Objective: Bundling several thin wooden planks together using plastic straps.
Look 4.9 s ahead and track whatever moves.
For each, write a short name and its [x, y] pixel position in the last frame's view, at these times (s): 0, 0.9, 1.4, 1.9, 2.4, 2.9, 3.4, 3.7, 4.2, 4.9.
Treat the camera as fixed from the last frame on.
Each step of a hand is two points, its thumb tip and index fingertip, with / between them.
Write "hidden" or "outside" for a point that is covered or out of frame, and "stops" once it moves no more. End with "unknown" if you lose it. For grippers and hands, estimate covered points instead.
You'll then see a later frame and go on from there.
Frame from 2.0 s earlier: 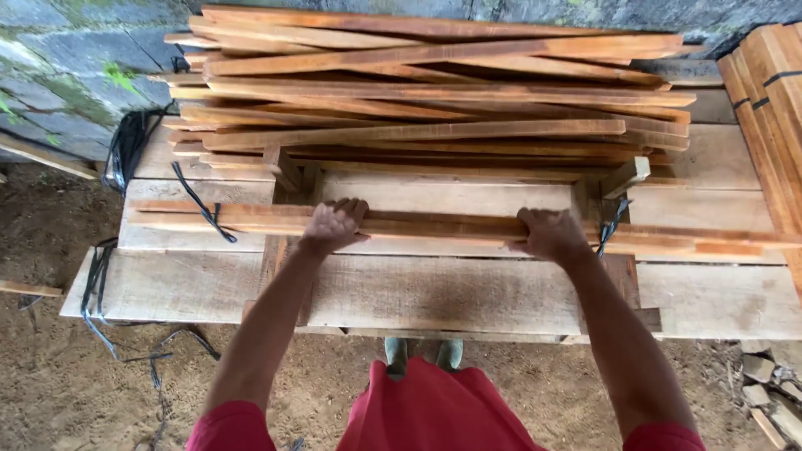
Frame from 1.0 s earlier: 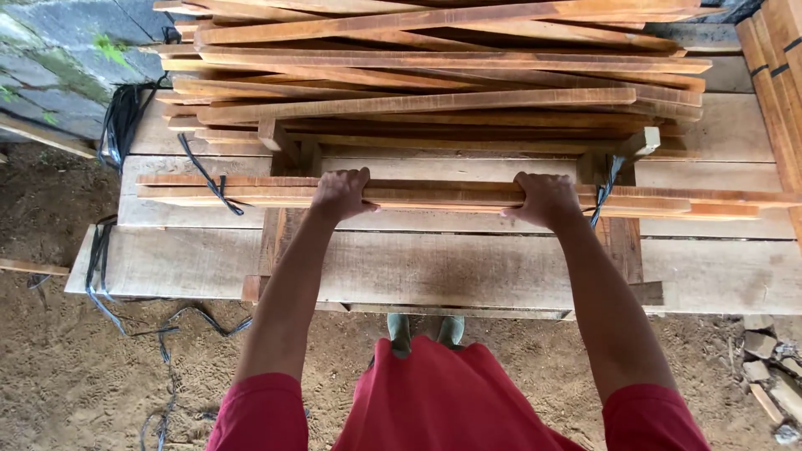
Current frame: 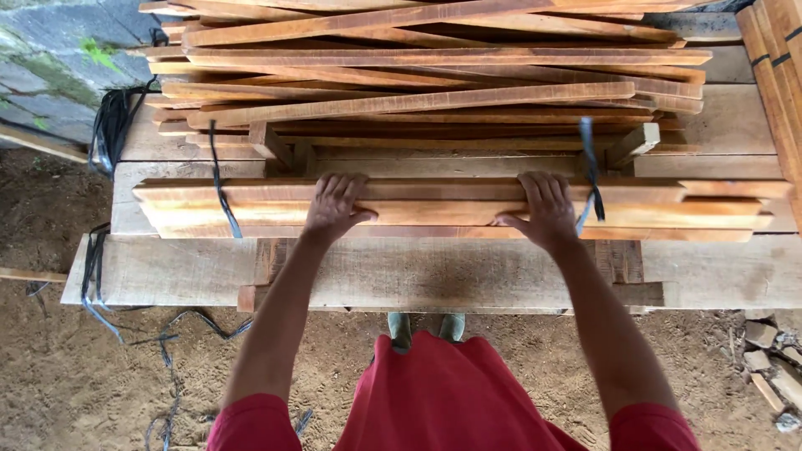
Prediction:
strapped bundle of wooden planks: [454, 208] [454, 193] [447, 199] [429, 200] [457, 196] [549, 174] [704, 171] outside outside outside
left hand: [375, 217]/[367, 175] [374, 207]/[369, 178] [375, 207]/[372, 193] [371, 213]/[375, 224] [366, 199]/[376, 208] [400, 151]/[410, 135] [533, 108]/[539, 98] [655, 110]/[650, 104] outside outside
right hand: [498, 218]/[518, 174] [501, 210]/[512, 181] [503, 192]/[515, 186] [476, 180]/[499, 192] [499, 172]/[534, 187] [626, 189]/[698, 161] outside outside outside outside

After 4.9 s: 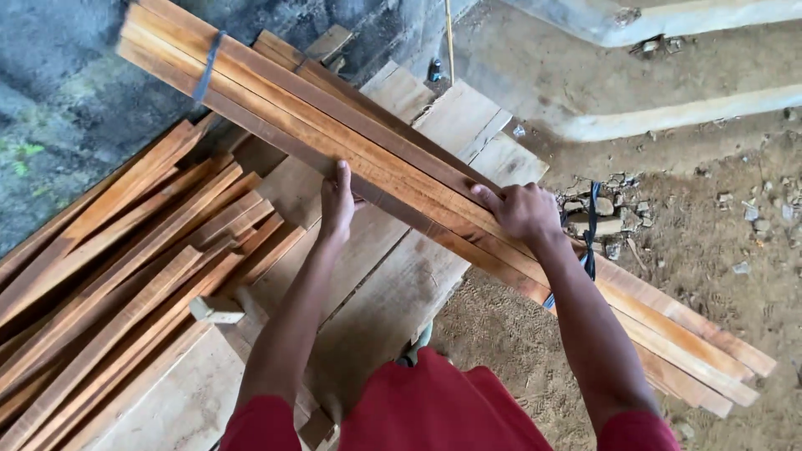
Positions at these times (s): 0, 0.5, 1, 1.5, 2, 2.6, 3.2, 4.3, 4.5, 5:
strapped bundle of wooden planks: [420, 194] [447, 184] [452, 191] [452, 187] [463, 191] [88, 197] stops
left hand: [342, 158]/[340, 172] [376, 148]/[365, 151] [379, 163]/[360, 158] [412, 163]/[386, 134] [415, 189]/[412, 162] [402, 274]/[394, 242] [296, 419]/[276, 391] outside outside outside
right hand: [476, 189]/[501, 215] [473, 187]/[487, 167] [450, 224]/[447, 161] [443, 225]/[447, 161] [448, 215]/[444, 166] [456, 269]/[451, 233] [369, 357]/[354, 318] outside/[164, 422] [163, 410]/[143, 378] [54, 314]/[48, 292]

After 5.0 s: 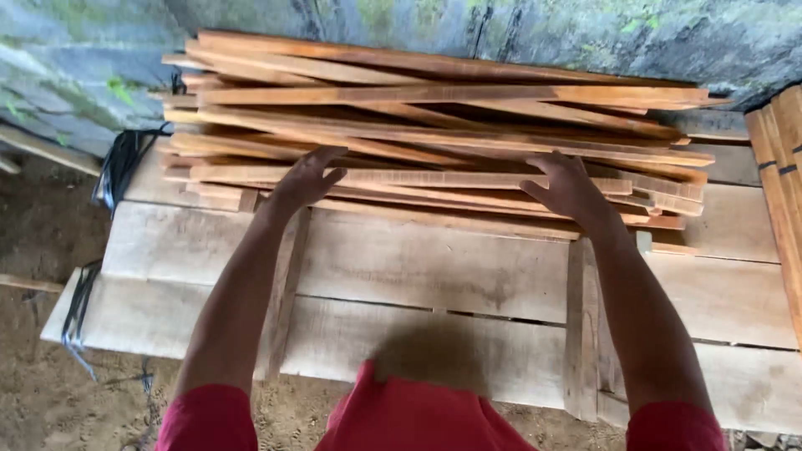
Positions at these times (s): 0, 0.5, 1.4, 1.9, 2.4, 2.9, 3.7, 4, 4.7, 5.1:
thin light wooden plank: [432, 88] [432, 88] [427, 128] [428, 142] [419, 219] [441, 246] [428, 260] stops
left hand: [342, 167]/[345, 146] [341, 89]/[345, 80] [368, 117]/[356, 113] [361, 136]/[344, 125] [346, 219]/[327, 207] [358, 246]/[348, 234] [364, 258]/[350, 235] [364, 272]/[348, 245] [351, 280]/[344, 252] [348, 287]/[344, 254]
right hand: [524, 180]/[527, 158] [505, 107]/[512, 94] [493, 129]/[504, 124] [497, 142]/[518, 126] [507, 223]/[536, 211] [493, 247]/[515, 235] [497, 270]/[511, 253] [493, 278]/[512, 251] [503, 296]/[518, 269] [506, 299]/[519, 263]

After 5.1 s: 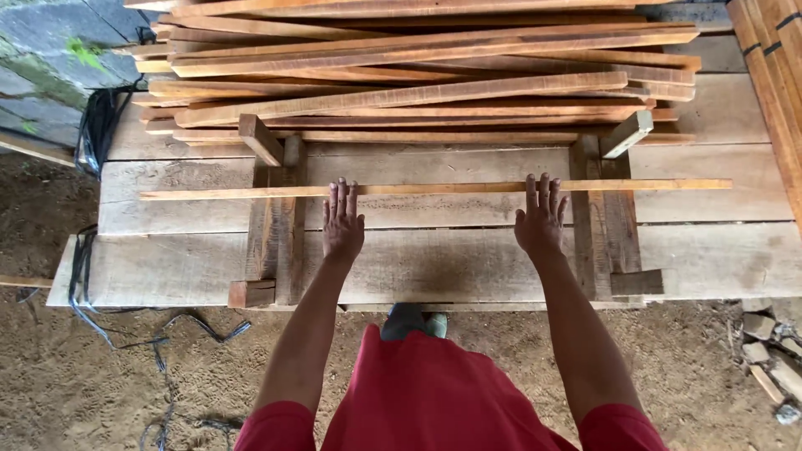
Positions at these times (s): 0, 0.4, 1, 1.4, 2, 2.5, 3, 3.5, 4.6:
thin light wooden plank: [436, 189] [436, 185] [438, 199] [436, 200] [437, 207] [440, 217] [441, 223] [446, 228] [442, 235]
left hand: [360, 217]/[353, 182] [352, 201]/[351, 184] [348, 205]/[345, 201] [349, 205]/[348, 198] [347, 212]/[347, 197] [354, 223]/[344, 210] [358, 232]/[353, 231] [359, 237]/[355, 223] [350, 238]/[341, 233]
right hand: [518, 214]/[531, 175] [521, 195]/[527, 177] [527, 203]/[535, 192] [522, 200]/[526, 192] [529, 211]/[528, 197] [524, 217]/[534, 214] [525, 224]/[530, 214] [530, 232]/[533, 216] [528, 230]/[538, 228]

